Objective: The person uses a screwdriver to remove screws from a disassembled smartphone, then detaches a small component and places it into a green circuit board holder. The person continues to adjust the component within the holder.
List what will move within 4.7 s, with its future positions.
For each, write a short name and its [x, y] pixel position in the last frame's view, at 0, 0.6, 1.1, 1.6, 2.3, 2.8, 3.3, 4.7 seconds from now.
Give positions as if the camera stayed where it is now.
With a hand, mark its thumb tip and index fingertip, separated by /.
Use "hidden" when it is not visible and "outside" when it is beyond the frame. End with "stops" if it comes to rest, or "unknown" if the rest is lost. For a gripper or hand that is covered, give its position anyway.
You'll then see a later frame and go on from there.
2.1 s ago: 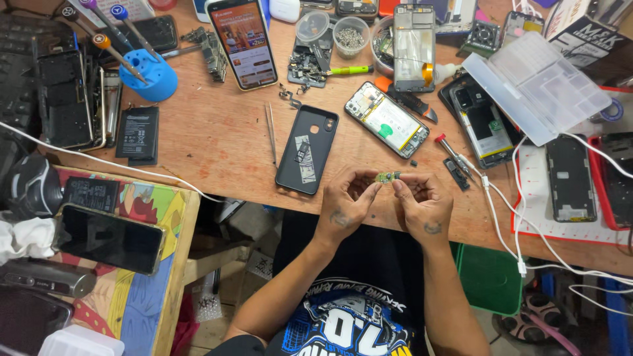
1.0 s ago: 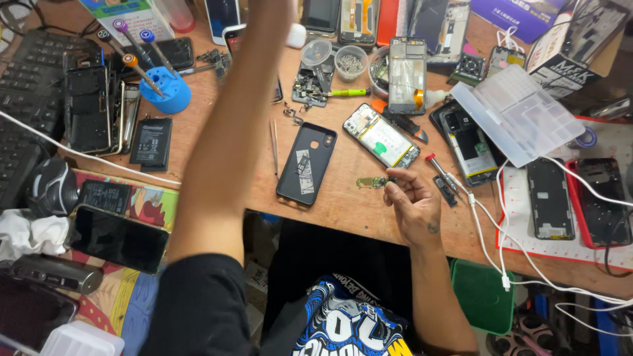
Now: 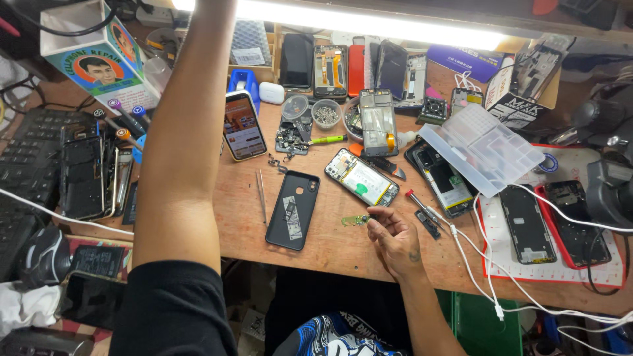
small green circuit board: [356, 220] [384, 217] [391, 224] [373, 234] [380, 231] [394, 230] [387, 232] [391, 228]
round green circuit board holder: hidden [334, 139] [366, 232] stops
left hand: [298, 30]/[276, 5] [342, 167]/[313, 125] [382, 258]/[355, 214] [378, 270]/[354, 222] [369, 266]/[350, 216] stops
right hand: [371, 224]/[369, 211] [397, 226]/[399, 215] [401, 233]/[404, 220] [387, 241]/[386, 228] [393, 237]/[393, 222] [406, 232]/[403, 217] [393, 231]/[381, 221] [399, 238]/[402, 226]

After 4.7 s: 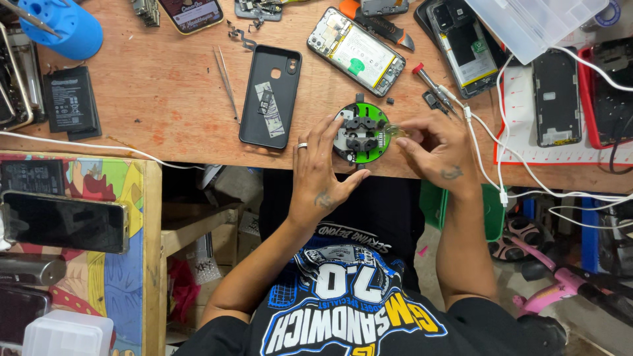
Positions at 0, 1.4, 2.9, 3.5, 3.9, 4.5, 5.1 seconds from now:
small green circuit board: [392, 130] [378, 132] [382, 134] stops

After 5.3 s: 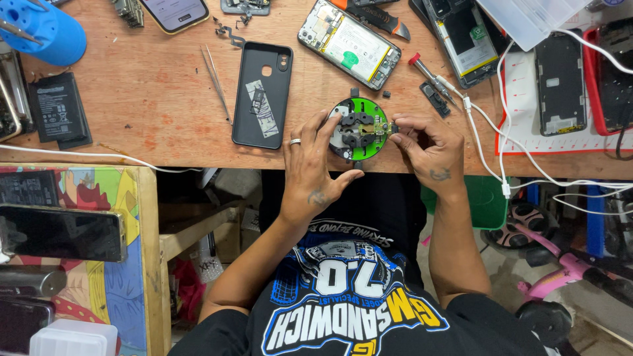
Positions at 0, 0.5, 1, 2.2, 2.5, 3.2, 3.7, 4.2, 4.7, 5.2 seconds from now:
small green circuit board: [378, 129] [379, 128] [379, 129] [346, 132] [332, 128] [337, 131] [335, 130] stops
left hand: [361, 177]/[336, 113] [361, 176]/[335, 114] [360, 176]/[334, 113] [338, 143]/[333, 120] [321, 136]/[319, 122] [325, 139]/[323, 125] [322, 138]/[321, 121] [321, 136]/[320, 120] stops
right hand: [391, 136]/[398, 120] [392, 136]/[399, 120] [386, 143]/[395, 118] [360, 142]/[366, 126] [360, 145]/[373, 123] [353, 168]/[368, 138] [341, 170]/[364, 133] [347, 171]/[364, 135] [351, 170]/[363, 137] [352, 173]/[364, 140]

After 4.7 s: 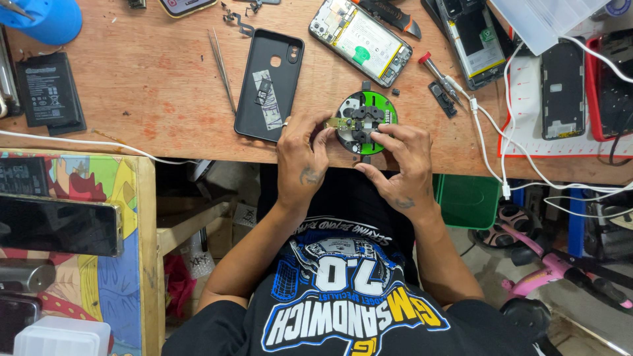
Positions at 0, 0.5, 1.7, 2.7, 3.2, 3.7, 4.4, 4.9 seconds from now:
left hand: [327, 129]/[329, 113] [328, 127]/[328, 113] [341, 135]/[335, 120] [344, 134]/[337, 121] [341, 132]/[337, 122] [341, 131]/[336, 121] [346, 138]/[340, 118] [345, 137]/[339, 117]
right hand: [358, 167]/[374, 134] [359, 170]/[375, 137] [372, 156]/[395, 140] [374, 154]/[386, 153] [374, 153]/[385, 150] [372, 153]/[383, 150] [377, 153]/[389, 156] [377, 152]/[385, 153]

